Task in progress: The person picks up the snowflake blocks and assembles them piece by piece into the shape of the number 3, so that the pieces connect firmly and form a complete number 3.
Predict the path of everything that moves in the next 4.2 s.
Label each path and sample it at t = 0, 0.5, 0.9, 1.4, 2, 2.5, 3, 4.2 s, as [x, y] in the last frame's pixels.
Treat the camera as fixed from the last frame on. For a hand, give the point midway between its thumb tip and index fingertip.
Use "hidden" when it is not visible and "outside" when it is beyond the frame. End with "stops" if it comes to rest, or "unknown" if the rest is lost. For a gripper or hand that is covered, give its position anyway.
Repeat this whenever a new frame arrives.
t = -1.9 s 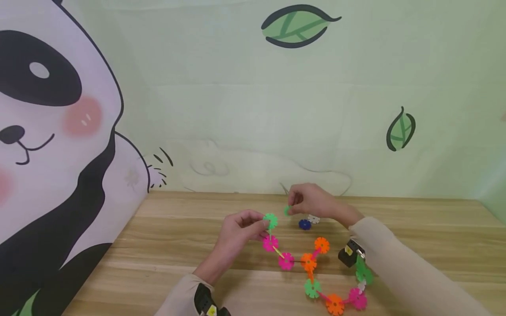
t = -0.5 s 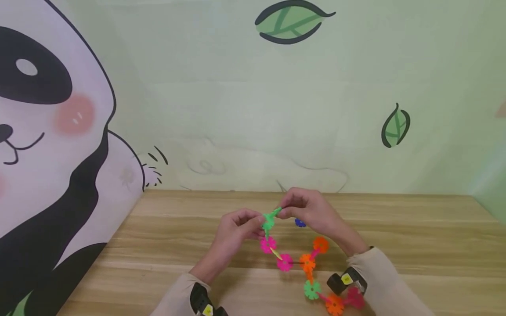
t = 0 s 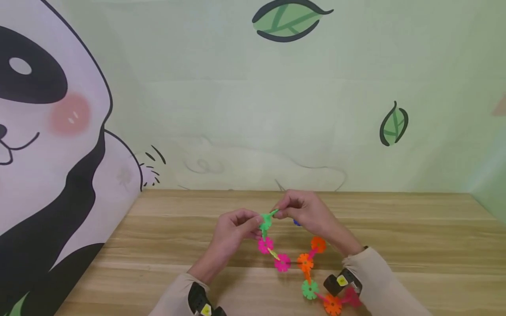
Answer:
multicolored snowflake block chain: [305, 262] [305, 266] [305, 265] [314, 260] stops
green snowflake block: [272, 214] [272, 216] [272, 214] [270, 219] stops
blue snowflake block: [296, 223] [296, 223] [296, 223] [296, 223] [296, 223] [297, 219] [291, 206] [275, 207]
right hand: [273, 210] [272, 211] [271, 209] [267, 212] [283, 203] [291, 215] [288, 200] [273, 200]

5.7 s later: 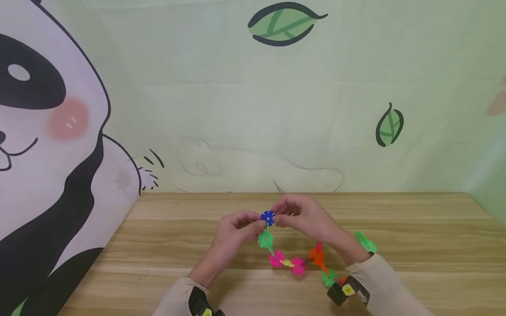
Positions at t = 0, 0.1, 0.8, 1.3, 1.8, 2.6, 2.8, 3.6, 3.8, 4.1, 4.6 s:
white snowflake block: [307, 215] [307, 215] [307, 215] [307, 215] [304, 214] [289, 202] [282, 206] [275, 217] stops
right hand: [268, 213] [267, 214] [290, 191] [293, 200] [297, 211] [286, 198] [280, 203] [273, 212] stops

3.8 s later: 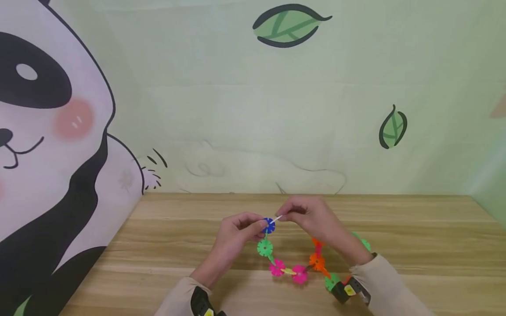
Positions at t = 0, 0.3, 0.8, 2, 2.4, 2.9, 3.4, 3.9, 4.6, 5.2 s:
multicolored snowflake block chain: [317, 262] [316, 264] [316, 264] [304, 251] [302, 249] [301, 246] [300, 228] [299, 224] stops
green snowflake block: [266, 237] [266, 238] [265, 239] [254, 229] [252, 228] [253, 226] [254, 221] [255, 224] [257, 229] [258, 230]
blue snowflake block: [268, 226] [268, 227] [268, 227] [255, 217] [253, 218] [254, 215] [251, 214] [252, 222] [255, 236] [257, 238]
white snowflake block: [277, 219] [275, 221] [276, 221] [262, 210] [261, 210] [261, 208] [260, 211] [262, 224] [263, 240] [264, 245]
left hand: [263, 218] [263, 218] [262, 218] [250, 211] [249, 210] [249, 211] [248, 212] [250, 217] [251, 230] [248, 230]
right hand: [274, 214] [273, 215] [273, 215] [336, 216] [339, 228] [338, 218] [338, 210] [336, 223] [340, 239] [342, 237]

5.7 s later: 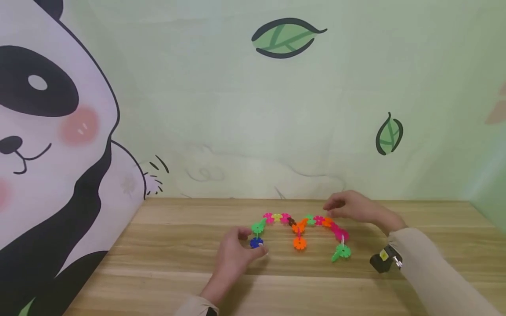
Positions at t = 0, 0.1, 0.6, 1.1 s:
green snowflake block: [258, 236] [257, 236] [257, 231] [266, 213]
blue snowflake block: [257, 243] [257, 244] [255, 237] [260, 216]
white snowflake block: [262, 245] [262, 245] [259, 240] [259, 220]
left hand: [256, 235] [256, 235] [254, 233] [256, 218]
right hand: [317, 209] [314, 210] [315, 221] [317, 237]

